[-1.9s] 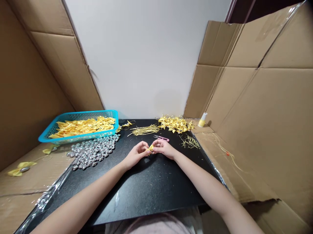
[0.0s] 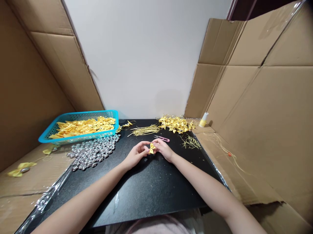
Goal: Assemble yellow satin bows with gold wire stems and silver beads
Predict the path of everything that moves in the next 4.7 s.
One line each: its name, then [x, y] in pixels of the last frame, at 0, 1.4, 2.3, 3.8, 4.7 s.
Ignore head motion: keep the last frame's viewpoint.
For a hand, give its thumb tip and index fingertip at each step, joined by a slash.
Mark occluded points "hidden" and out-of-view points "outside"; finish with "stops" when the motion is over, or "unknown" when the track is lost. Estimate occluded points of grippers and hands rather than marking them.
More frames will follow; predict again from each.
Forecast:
left hand: [151, 150]/[151, 145] [154, 152]/[152, 153] [152, 150]/[150, 153] stops
right hand: [152, 144]/[151, 146] [151, 145]/[152, 150] [151, 145]/[150, 148] [154, 142]/[153, 141] [223, 147]/[220, 144]

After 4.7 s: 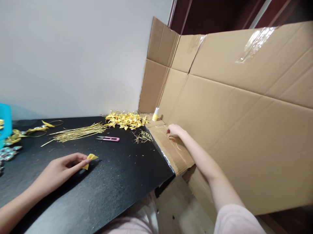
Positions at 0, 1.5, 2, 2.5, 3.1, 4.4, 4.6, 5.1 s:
yellow satin bow: [89, 161] [90, 162] hidden hidden [82, 161] stops
cone of yellow thread: [156, 114] [156, 114] [156, 114] [156, 114] [155, 115] [64, 155] [89, 163] [93, 166]

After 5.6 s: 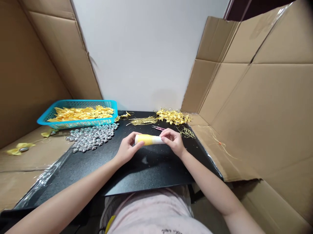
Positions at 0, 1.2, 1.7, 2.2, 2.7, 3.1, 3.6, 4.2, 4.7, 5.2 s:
left hand: [144, 141]/[142, 138] [140, 134]/[140, 140] [139, 133]/[140, 138] [139, 134]/[138, 140] [137, 133]/[137, 138] [144, 145]/[144, 136] [141, 145]/[147, 143] [142, 145]/[149, 145] [142, 145]/[148, 144] [141, 143]/[146, 143]
right hand: [161, 138]/[162, 139] [154, 147]/[163, 141] [156, 145]/[159, 142] [152, 157]/[154, 144] [153, 153]/[157, 139] [160, 139]/[159, 140] [159, 139]/[156, 141] [158, 140]/[157, 137] [159, 138]/[158, 141] [166, 131]/[166, 132]

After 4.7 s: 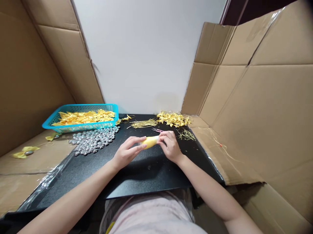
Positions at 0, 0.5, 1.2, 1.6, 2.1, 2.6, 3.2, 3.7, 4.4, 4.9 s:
cone of yellow thread: [151, 141] [151, 139] [152, 142] [150, 143] [152, 153] [150, 155] [140, 134] [138, 140] [133, 129] [124, 123]
left hand: [142, 148]/[148, 146] [141, 146]/[146, 146] [147, 150]/[146, 139] [148, 151]/[147, 140] [146, 150]/[149, 144] [145, 148]/[149, 147] [133, 133]/[133, 135] [133, 133]/[136, 138] [125, 128]/[127, 132] [116, 124]/[121, 127]
right hand: [159, 141]/[158, 143] [166, 133]/[166, 134] [155, 145]/[155, 137] [155, 145]/[153, 143] [154, 151]/[154, 150] [152, 150]/[154, 152] [154, 147]/[155, 149] [164, 136]/[164, 129] [168, 138]/[174, 144] [176, 128]/[179, 139]

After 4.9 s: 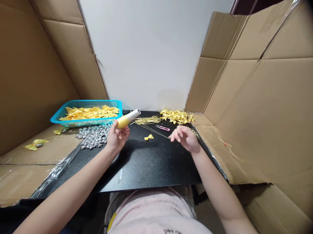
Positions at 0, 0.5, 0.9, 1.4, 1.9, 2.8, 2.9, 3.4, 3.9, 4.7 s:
cone of yellow thread: [127, 119] [131, 122] [137, 125] [134, 124] [126, 120] [116, 129] [119, 132] [112, 113] [140, 92] [135, 92]
left hand: [119, 120]/[124, 123] [122, 120]/[123, 125] [127, 123]/[126, 126] [125, 121]/[125, 124] [114, 120]/[120, 124] [105, 118]/[113, 117] [107, 122]/[115, 122] [100, 109]/[106, 116] [127, 78]/[130, 90] [123, 80]/[128, 91]
right hand: [179, 125]/[182, 136] [192, 122]/[189, 125] [170, 130]/[172, 123] [178, 125]/[180, 131] [197, 119]/[197, 126] [216, 113]/[220, 120] [216, 114]/[220, 121] [197, 136]/[195, 139] [146, 108]/[148, 105] [166, 91]/[175, 103]

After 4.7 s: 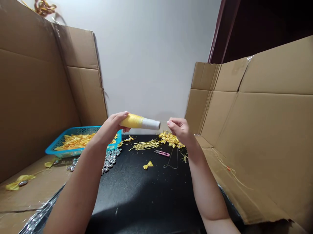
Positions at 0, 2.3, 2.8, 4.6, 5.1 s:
cone of yellow thread: [140, 122] [113, 110] [140, 122] hidden hidden
left hand: [130, 113]/[133, 122] [105, 108]/[110, 114] [130, 113]/[130, 121] unknown
right hand: [167, 121]/[175, 131] [187, 123]/[189, 124] [141, 129]/[137, 137] [199, 137]/[204, 140] [198, 127]/[198, 129]

